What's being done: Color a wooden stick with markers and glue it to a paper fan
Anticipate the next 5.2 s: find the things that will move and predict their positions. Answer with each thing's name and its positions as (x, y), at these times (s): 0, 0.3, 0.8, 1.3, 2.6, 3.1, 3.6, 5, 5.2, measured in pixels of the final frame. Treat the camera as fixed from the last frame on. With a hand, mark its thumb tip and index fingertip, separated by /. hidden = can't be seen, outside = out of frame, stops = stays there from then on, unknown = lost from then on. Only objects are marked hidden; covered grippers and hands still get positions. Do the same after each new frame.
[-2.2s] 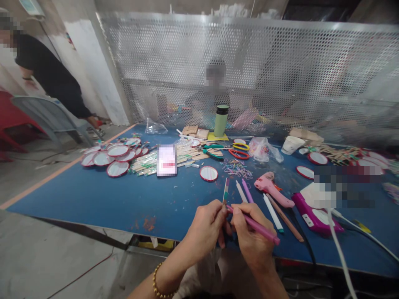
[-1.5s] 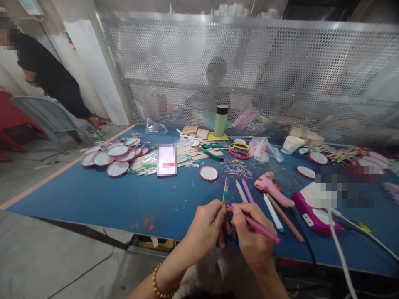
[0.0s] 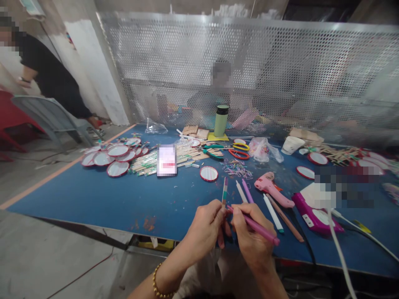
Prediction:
pink marker: (254, 224) (255, 226) (265, 232) (256, 226) (251, 224) stops
right hand: (236, 207)/(230, 213) (238, 207)/(232, 213) (244, 209)/(238, 211) (239, 207)/(232, 211) (232, 206)/(228, 214) stops

